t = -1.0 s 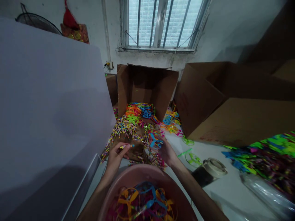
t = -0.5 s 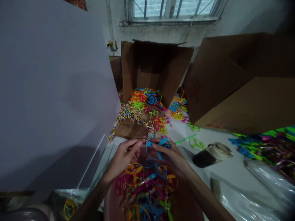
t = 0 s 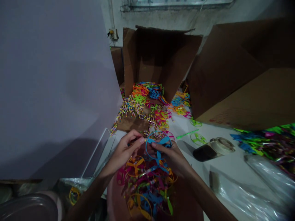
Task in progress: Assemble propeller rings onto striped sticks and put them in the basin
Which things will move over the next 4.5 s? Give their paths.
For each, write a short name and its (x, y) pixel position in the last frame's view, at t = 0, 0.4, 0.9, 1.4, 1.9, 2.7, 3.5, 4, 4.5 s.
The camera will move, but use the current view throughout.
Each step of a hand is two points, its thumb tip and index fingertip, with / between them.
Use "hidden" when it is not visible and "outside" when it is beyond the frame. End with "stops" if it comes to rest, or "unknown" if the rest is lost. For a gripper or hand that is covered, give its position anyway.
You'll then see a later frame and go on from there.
blue propeller ring: (159, 149) (159, 153) (161, 154) (159, 157) (158, 151) stops
striped stick: (140, 141) (140, 146) (139, 151) (141, 154) (147, 164) stops
magenta propeller ring: (168, 136) (168, 136) (168, 136) (168, 136) (168, 135) (176, 130) (164, 143) (168, 150) (170, 159)
striped stick: hidden hidden hidden hidden hidden (115, 129) (144, 134) (144, 138) (149, 150)
left hand: (144, 138)/(142, 141) (145, 144)/(139, 148) (145, 146)/(138, 152) (147, 153)/(143, 157) (123, 130)/(120, 126) (121, 128)/(120, 126) (152, 135)/(153, 136) (149, 136)/(144, 137) (154, 149)/(152, 153)
right hand: (151, 144)/(150, 146) (151, 148)/(147, 144) (151, 152)/(150, 154) (150, 156)/(151, 158) (163, 137)/(166, 130) (182, 126)/(175, 130) (159, 142)/(159, 143) (159, 150)/(160, 154) (158, 157)/(160, 161)

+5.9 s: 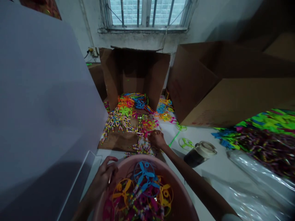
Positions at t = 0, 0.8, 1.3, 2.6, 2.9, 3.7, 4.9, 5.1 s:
pink propeller ring: (149, 128) (149, 153) (154, 164) (152, 190) (152, 189) hidden hidden hidden
striped stick: (111, 177) (120, 165) (132, 168) (134, 183) (134, 184) hidden hidden hidden
green propeller ring: hidden hidden (152, 140) (152, 140) (152, 140) (155, 133) (153, 176) (155, 178)
left hand: (118, 163)/(116, 161) (132, 156)/(134, 158) (139, 166)/(143, 171) (138, 186)/(144, 182) (142, 187)/(146, 180) (119, 163)/(114, 158) (138, 169)/(145, 165) (136, 167)/(141, 161)
right hand: (149, 137)/(149, 133) (147, 151)/(148, 144) (147, 161)/(151, 163) (144, 189)/(146, 193) (142, 188)/(144, 191) (154, 128)/(155, 127) (148, 172)/(147, 165) (149, 171)/(149, 168)

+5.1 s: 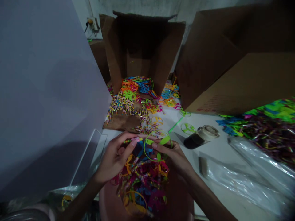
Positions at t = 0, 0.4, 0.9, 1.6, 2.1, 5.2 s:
green propeller ring: (158, 148) (159, 151) (160, 156) (167, 156) (162, 158) hidden
striped stick: (134, 141) (138, 145) (139, 152) (142, 150) (140, 154) hidden
left hand: (139, 141)/(144, 137) (139, 148)/(145, 143) (138, 155)/(147, 152) (141, 152)/(147, 152) (142, 156)/(146, 157) (118, 110)/(116, 109)
right hand: (151, 145)/(152, 143) (150, 148)/(150, 145) (149, 153)/(149, 151) (158, 153)/(158, 151) (151, 157)/(150, 156) unknown

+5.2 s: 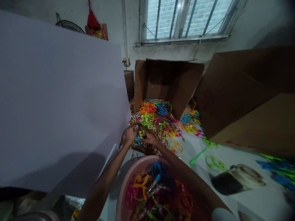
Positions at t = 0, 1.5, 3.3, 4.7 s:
yellow propeller ring: hidden (170, 145) (204, 177) (151, 202)
striped stick: hidden (148, 154) hidden (164, 207)
left hand: (137, 129)/(135, 128) (153, 153)/(153, 153) unknown

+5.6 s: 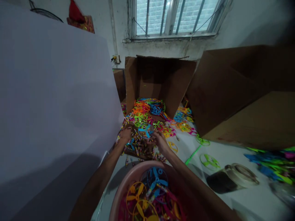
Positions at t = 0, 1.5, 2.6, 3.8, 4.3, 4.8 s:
blue propeller ring: (146, 131) (169, 172) (173, 189) (174, 218) stops
striped stick: hidden (143, 165) (145, 176) hidden hidden outside
blue propeller ring: (130, 144) (130, 144) (130, 144) hidden (137, 135) (154, 148)
striped stick: hidden hidden hidden hidden (122, 139) (135, 149)
left hand: (134, 133)/(132, 130) (149, 167)/(148, 164) (152, 176)/(146, 179) (128, 143)/(126, 139) (128, 137)/(128, 137) (138, 150)/(139, 148)
right hand: (151, 131)/(150, 131) (162, 168)/(160, 167) (161, 181)/(157, 177) unknown

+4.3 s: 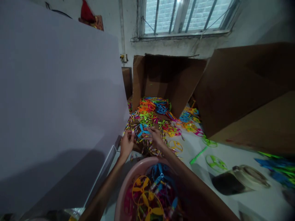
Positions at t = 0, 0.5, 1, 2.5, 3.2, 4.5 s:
blue propeller ring: (142, 131) (160, 144) (168, 154) (174, 170) (164, 174) (164, 174)
striped stick: (129, 134) (142, 143) (148, 158) (154, 172) (159, 186) hidden
left hand: (135, 133)/(134, 133) (145, 144)/(145, 142) (152, 158)/(155, 158) (156, 170)/(160, 178) (145, 148)/(143, 148) (162, 152)/(159, 150)
right hand: (144, 127)/(143, 128) (157, 145)/(155, 146) (164, 153)/(162, 153) (165, 170)/(166, 166) (173, 168)/(170, 151) (170, 159)/(165, 156)

